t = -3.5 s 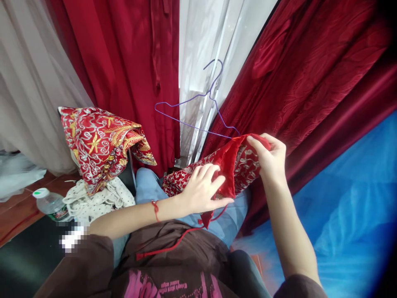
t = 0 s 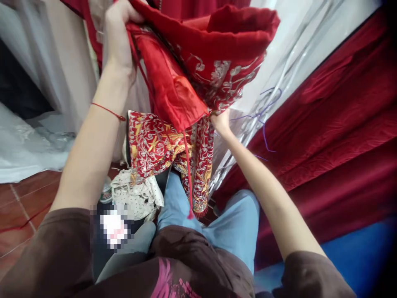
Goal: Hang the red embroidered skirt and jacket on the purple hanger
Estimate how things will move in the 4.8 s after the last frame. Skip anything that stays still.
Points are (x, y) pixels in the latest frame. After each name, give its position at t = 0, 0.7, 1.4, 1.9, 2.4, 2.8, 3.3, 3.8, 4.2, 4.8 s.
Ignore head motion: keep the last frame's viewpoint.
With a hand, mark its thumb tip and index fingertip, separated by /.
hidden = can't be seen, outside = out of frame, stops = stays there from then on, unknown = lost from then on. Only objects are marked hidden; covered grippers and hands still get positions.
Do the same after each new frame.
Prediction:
red embroidered skirt: (195, 95) (159, 149) (155, 149) (159, 145) (193, 129) (221, 165) (225, 181) (226, 186) (224, 190) (231, 191)
left hand: (132, 11)/(137, 21) (165, 111)/(162, 112) (163, 115)/(166, 121) (153, 115)/(144, 119) unknown
right hand: (210, 112)/(207, 108) (168, 144)/(156, 132) (157, 146)/(151, 136) (133, 149)/(125, 145) (207, 99)/(205, 102) (248, 137)/(247, 139) (267, 170)/(263, 165) (260, 180)/(258, 182) (262, 184)/(261, 187) (278, 185)/(278, 188)

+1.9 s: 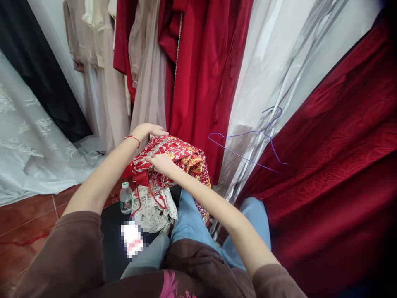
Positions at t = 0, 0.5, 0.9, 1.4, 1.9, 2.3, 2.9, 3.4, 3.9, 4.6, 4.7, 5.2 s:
red embroidered skirt: (175, 159) (204, 144) (231, 177) (238, 195) (240, 200) (239, 205) (246, 206) (251, 208) (248, 202) (248, 202) (247, 201) (246, 190)
purple wire hanger: (257, 139) (257, 139) (257, 139) (257, 139) (257, 139) (257, 139) (262, 140) (262, 140) (260, 137) (258, 138) (257, 137) (283, 128)
right hand: (154, 162)/(147, 159) (215, 120)/(213, 122) (254, 150)/(254, 152) (281, 182)/(277, 178) (275, 194)/(274, 196) (280, 200)/(280, 203) (297, 200)/(298, 203) (306, 190)/(311, 195) (273, 157)/(274, 162) (275, 155)/(272, 154) (278, 154)/(275, 155) (301, 153)/(297, 154)

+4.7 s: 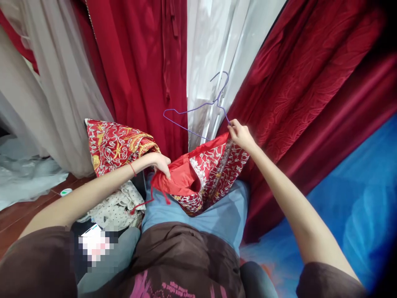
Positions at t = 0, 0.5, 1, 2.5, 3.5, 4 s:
red embroidered skirt: (203, 175) (203, 165) stops
purple wire hanger: (208, 109) (229, 96) (213, 110) stops
left hand: (169, 179)/(167, 175) (171, 120)/(169, 124) (165, 117)/(160, 122) (166, 112)/(164, 115) (174, 124)/(177, 118) (177, 130)/(182, 130)
right hand: (227, 125)/(226, 126) (243, 120)/(242, 122) (231, 130)/(230, 131) (231, 124)/(229, 123) (194, 142)/(197, 129) (191, 142)/(189, 135)

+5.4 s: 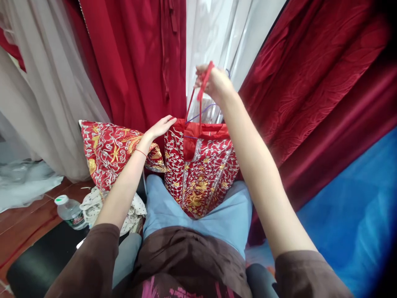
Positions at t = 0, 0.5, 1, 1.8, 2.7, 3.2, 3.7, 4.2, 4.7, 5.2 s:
red embroidered skirt: (200, 168) (202, 168) (204, 166) (204, 168) (205, 164) (207, 161) (208, 162) (209, 163) (207, 162) (205, 160)
right hand: (193, 71)/(196, 76) (196, 110)/(197, 110) (218, 129)/(212, 130) (204, 127)/(203, 123) (184, 163)/(186, 168) (187, 165)/(185, 168) (188, 165)/(187, 168) (194, 166)/(191, 169) (193, 166)/(191, 169) (191, 169)/(189, 173)

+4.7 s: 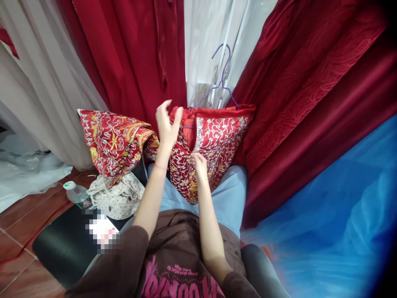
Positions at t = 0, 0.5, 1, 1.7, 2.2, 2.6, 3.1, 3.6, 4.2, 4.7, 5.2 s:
red embroidered skirt: (206, 149) (204, 147) (205, 146) (205, 147) (198, 153) (200, 151) (203, 148) (202, 149) (202, 151) (204, 151) hidden
left hand: (176, 114)/(176, 111) (187, 158)/(186, 160) (190, 159)/(191, 158) (190, 159)/(191, 161) (175, 131)/(171, 131) (175, 103)/(169, 107) (176, 98)/(176, 102) (179, 96)/(181, 98) (177, 92)/(171, 97) (176, 136)/(174, 133) unknown
right hand: (192, 153)/(190, 156) (189, 156)/(188, 161) (189, 147)/(186, 148) (188, 125)/(187, 128) (231, 109)/(232, 109) (247, 115)/(244, 112) (245, 106)/(238, 107) (251, 105)/(248, 103) (180, 126)/(184, 128) (183, 122)/(182, 121) unknown

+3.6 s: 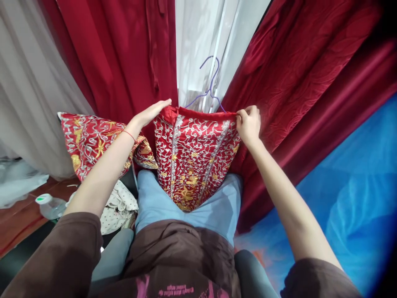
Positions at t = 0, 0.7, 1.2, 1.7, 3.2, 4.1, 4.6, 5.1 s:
left hand: (171, 104)/(173, 105) (169, 99)/(163, 104) (168, 142)/(166, 139) unknown
right hand: (239, 114)/(236, 112) (172, 133)/(176, 135) (175, 128)/(174, 127) unknown

